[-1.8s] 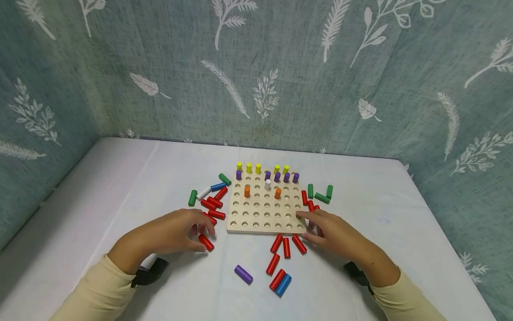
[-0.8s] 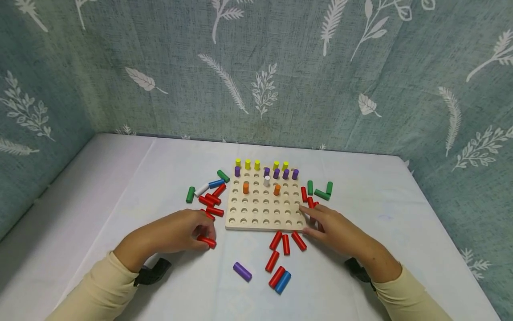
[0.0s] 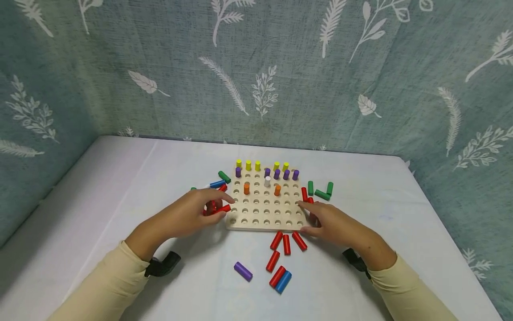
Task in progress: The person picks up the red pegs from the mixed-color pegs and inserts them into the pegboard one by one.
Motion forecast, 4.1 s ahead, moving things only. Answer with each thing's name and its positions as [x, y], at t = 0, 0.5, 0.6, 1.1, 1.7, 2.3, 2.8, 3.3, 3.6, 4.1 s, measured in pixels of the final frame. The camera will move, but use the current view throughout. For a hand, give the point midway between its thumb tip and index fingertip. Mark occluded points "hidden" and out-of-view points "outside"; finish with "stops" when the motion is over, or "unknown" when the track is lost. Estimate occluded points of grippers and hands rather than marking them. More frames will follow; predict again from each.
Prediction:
red peg: [223, 210] [227, 199] [228, 200] [229, 202] [231, 206] stops
left hand: [222, 211] [226, 202] [227, 201] [226, 204] [227, 207] stops

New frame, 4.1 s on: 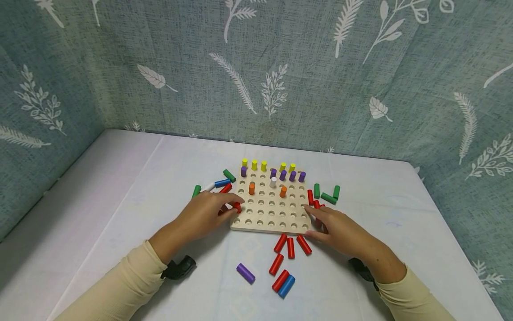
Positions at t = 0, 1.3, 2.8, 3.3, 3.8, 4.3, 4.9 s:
left hand: [234, 209] [231, 203] [206, 200] [206, 203] [206, 204] [205, 205] [208, 200]

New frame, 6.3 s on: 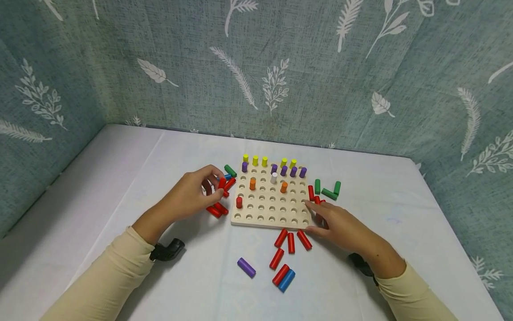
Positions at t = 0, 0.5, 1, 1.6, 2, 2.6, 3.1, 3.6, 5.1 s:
red peg: [221, 185] [226, 194] [231, 202] [236, 210] stops
left hand: [217, 188] [221, 192] [223, 202] [228, 210] [228, 213] [231, 215] [226, 207] [220, 204] [212, 214]

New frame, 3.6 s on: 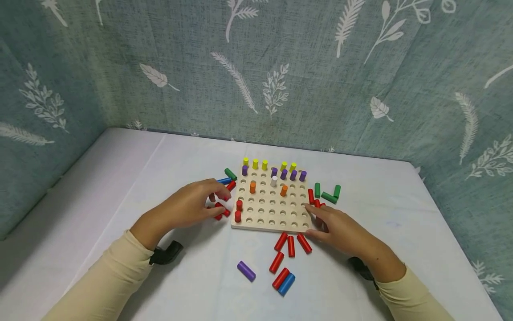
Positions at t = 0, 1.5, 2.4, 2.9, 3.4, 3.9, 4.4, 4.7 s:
red peg: [218, 217] [214, 214] [220, 212] [226, 202] [234, 197] [241, 198] [248, 199] [247, 202]
left hand: [220, 207] [212, 217] [218, 215] [224, 205] [231, 200] [237, 201] [243, 200] [243, 203]

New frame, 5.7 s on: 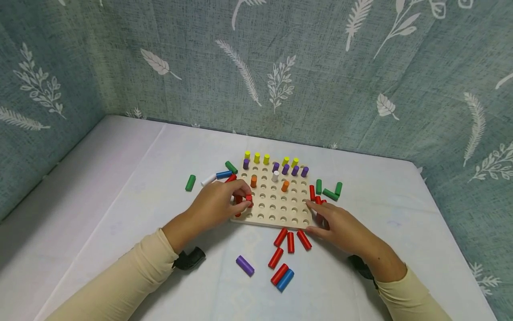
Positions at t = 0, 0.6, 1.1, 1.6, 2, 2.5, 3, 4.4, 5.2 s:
left hand: [244, 202] [245, 202] [245, 202] [245, 202] [246, 202] [246, 202] [239, 191] [218, 184] [217, 189]

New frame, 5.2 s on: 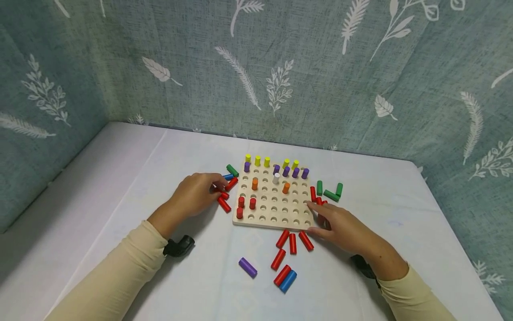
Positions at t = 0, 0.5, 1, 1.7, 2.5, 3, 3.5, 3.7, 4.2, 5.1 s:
red peg: [223, 194] [223, 195] [223, 194] [223, 187] [235, 188] [240, 189] [245, 195] [246, 196] [250, 206] [252, 213]
left hand: [218, 192] [218, 194] [219, 194] [225, 185] [234, 189] [238, 191] [242, 197] [243, 198] [247, 208] [248, 214]

